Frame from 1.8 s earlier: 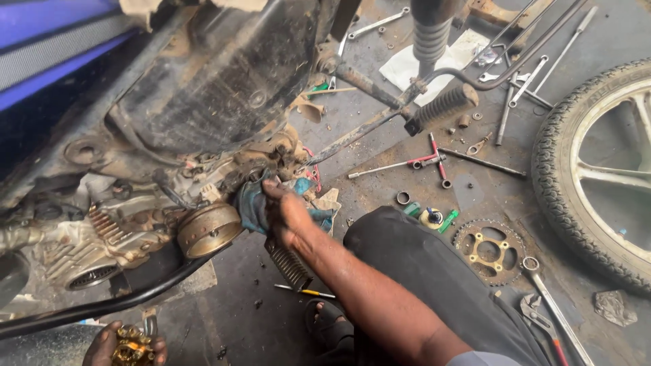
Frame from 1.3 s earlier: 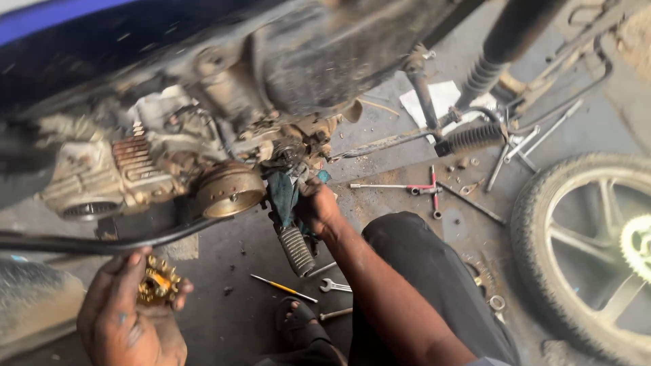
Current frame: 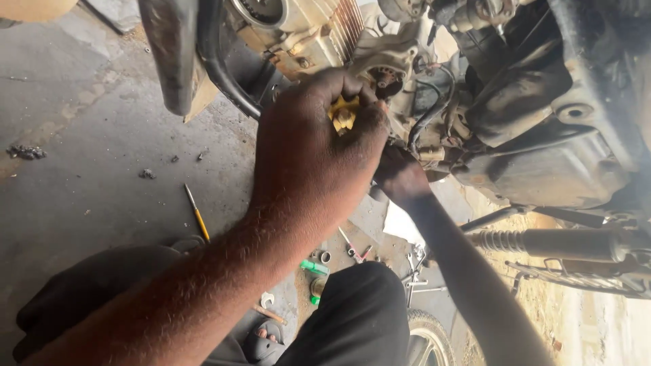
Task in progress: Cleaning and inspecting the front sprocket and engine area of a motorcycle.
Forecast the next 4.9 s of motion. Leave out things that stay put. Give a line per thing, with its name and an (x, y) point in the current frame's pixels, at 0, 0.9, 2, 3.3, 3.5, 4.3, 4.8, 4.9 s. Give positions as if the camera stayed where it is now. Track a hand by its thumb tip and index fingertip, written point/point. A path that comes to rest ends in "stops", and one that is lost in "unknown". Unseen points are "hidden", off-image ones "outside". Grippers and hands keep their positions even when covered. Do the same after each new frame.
teal cleaning rag: hidden (368, 171) (364, 163) (344, 54) (345, 63) (394, 96) (375, 76) (375, 81)
small gold sprocket: (344, 114) (332, 150) (346, 150) (357, 141) (350, 141) (378, 158) (353, 133) (353, 138)
yellow-handled screwdriver: (197, 216) (197, 216) (197, 216) (221, 218) (242, 207) (350, 153) stops
left hand: (373, 105)/(367, 112) (364, 98)/(344, 118) (375, 107)/(352, 126) (377, 72)/(353, 63) (377, 72)/(352, 55) (423, 100)/(403, 84) (395, 83)/(371, 70) (400, 78)/(378, 67)
right hand: (376, 183)/(366, 163) (413, 143)/(390, 132) (370, 171)/(378, 166) (235, 226)/(240, 221) (231, 229)/(233, 209) (378, 176)/(383, 164) (385, 176)/(381, 169) (386, 177)/(383, 170)

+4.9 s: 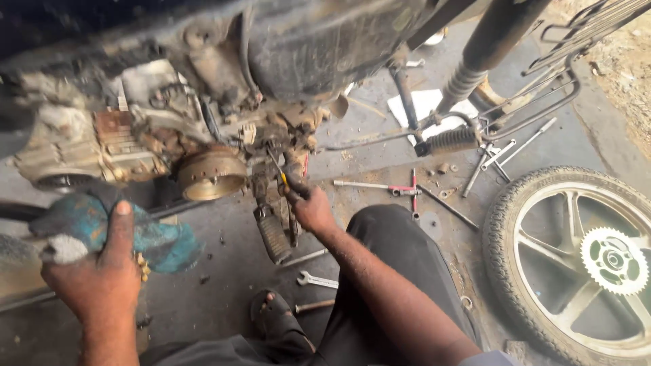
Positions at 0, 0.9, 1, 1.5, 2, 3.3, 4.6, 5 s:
teal cleaning rag: (110, 229) (126, 230) (128, 231) (136, 231) (139, 229) (120, 232) (103, 253) (101, 241)
small gold sprocket: (142, 267) (153, 266) (147, 267) (150, 267) (155, 264) (129, 271) (127, 290) (129, 281)
yellow-handled screwdriver: (283, 177) (301, 187) (293, 190) (288, 178) (305, 188) (296, 171) (292, 170) (266, 167)
left hand: (122, 207)/(110, 213) (138, 212)/(123, 214) (133, 212)/(119, 211) (131, 217)/(121, 211) (135, 204)/(127, 204) (109, 220)/(106, 220) (108, 233)/(95, 230) (109, 232)/(99, 233)
right hand: (286, 190)/(289, 181) (289, 192)/(292, 182) (294, 193)/(301, 182) (289, 187)/(290, 178) (313, 191)/(312, 186) (302, 189)/(302, 173) (294, 183)/(294, 174) (271, 189)/(272, 178)

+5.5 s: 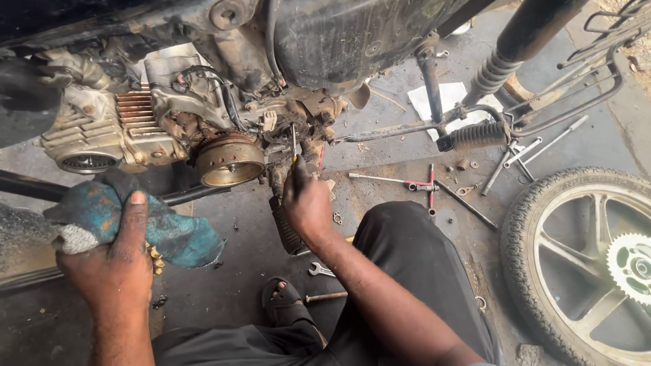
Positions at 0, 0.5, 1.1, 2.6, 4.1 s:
teal cleaning rag: (122, 219) (125, 223) (123, 221) (137, 218) (144, 227)
small gold sprocket: (155, 258) (158, 261) (155, 258) (165, 263) (172, 267)
yellow-handled screwdriver: (295, 157) (284, 168) (281, 159) (290, 159) (302, 161)
left hand: (139, 203)/(127, 203) (142, 203)/(126, 208) (139, 201)/(120, 201) (155, 203)/(140, 205) (166, 208)/(150, 210)
right hand: (291, 176)/(296, 161) (286, 187)/(289, 167) (287, 170)/(277, 163) (295, 172)/(289, 185) (304, 175)/(305, 163)

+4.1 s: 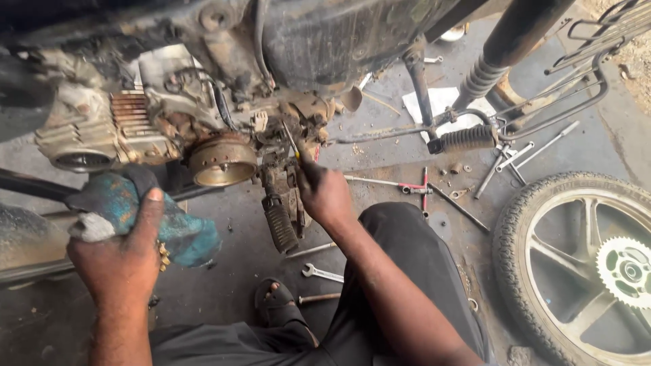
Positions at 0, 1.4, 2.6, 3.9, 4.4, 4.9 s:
small gold sprocket: (163, 256) (150, 254) (145, 258) (154, 251) (149, 252) (152, 258)
left hand: (157, 197)/(141, 198) (141, 197)/(131, 202) (138, 196)/(125, 198) (148, 192)/(129, 193) (144, 194)/(129, 195) (148, 197)/(132, 198)
right hand: (299, 168)/(300, 156) (295, 164)/(298, 152) (295, 158)/(290, 155) (288, 164)/(287, 159) (298, 156)/(283, 154) (289, 164)/(289, 157)

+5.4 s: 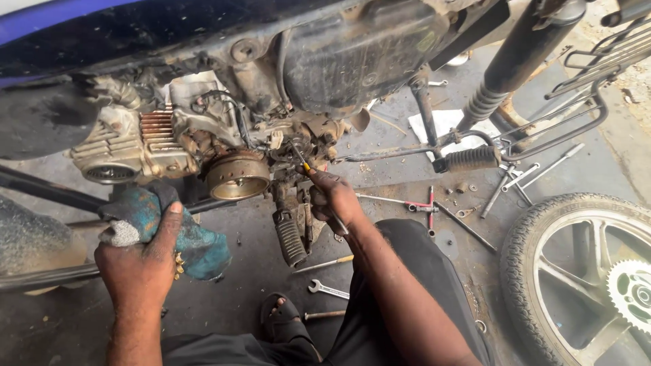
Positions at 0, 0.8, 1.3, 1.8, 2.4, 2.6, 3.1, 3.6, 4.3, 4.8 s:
yellow-handled screwdriver: (305, 166) (326, 166) (299, 187) (298, 182) (299, 182) (307, 185) (308, 179) (305, 183) stops
right hand: (314, 175)/(301, 176) (319, 174)/(312, 175) (295, 203)/(298, 183) (301, 199)/(304, 181) (301, 194)/(302, 191) (307, 194)/(310, 188) (308, 187)/(310, 182) (303, 195)/(304, 192) (303, 185)/(299, 201) (300, 191)/(301, 194)

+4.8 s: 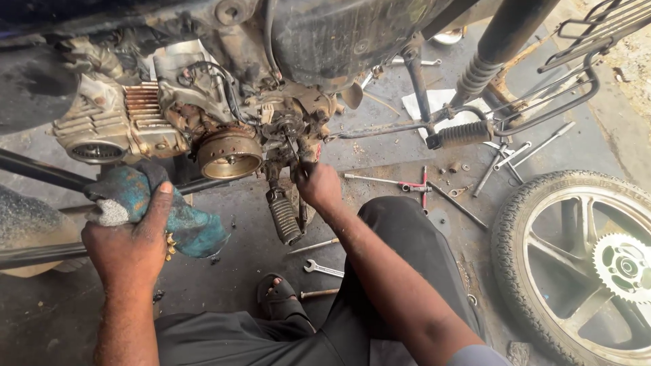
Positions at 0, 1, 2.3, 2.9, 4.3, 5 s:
teal cleaning rag: (151, 206) (148, 201) (168, 202) (163, 196) (157, 198) (158, 197)
small gold sprocket: (170, 246) (167, 242) (181, 240) (175, 234) (168, 234) (168, 234)
yellow-handled screwdriver: (298, 161) (324, 167) (297, 170) (302, 150) (293, 150) (295, 148)
left hand: (167, 191)/(149, 187) (165, 189)/(150, 188) (181, 181)/(163, 183) (175, 179)/(163, 184) (168, 184)/(161, 185) (166, 186)/(159, 190)
right hand: (296, 167)/(297, 171) (316, 178)/(317, 174) (297, 169)/(296, 172) (303, 166)/(308, 144) (285, 163)/(299, 147) (288, 158)/(300, 144)

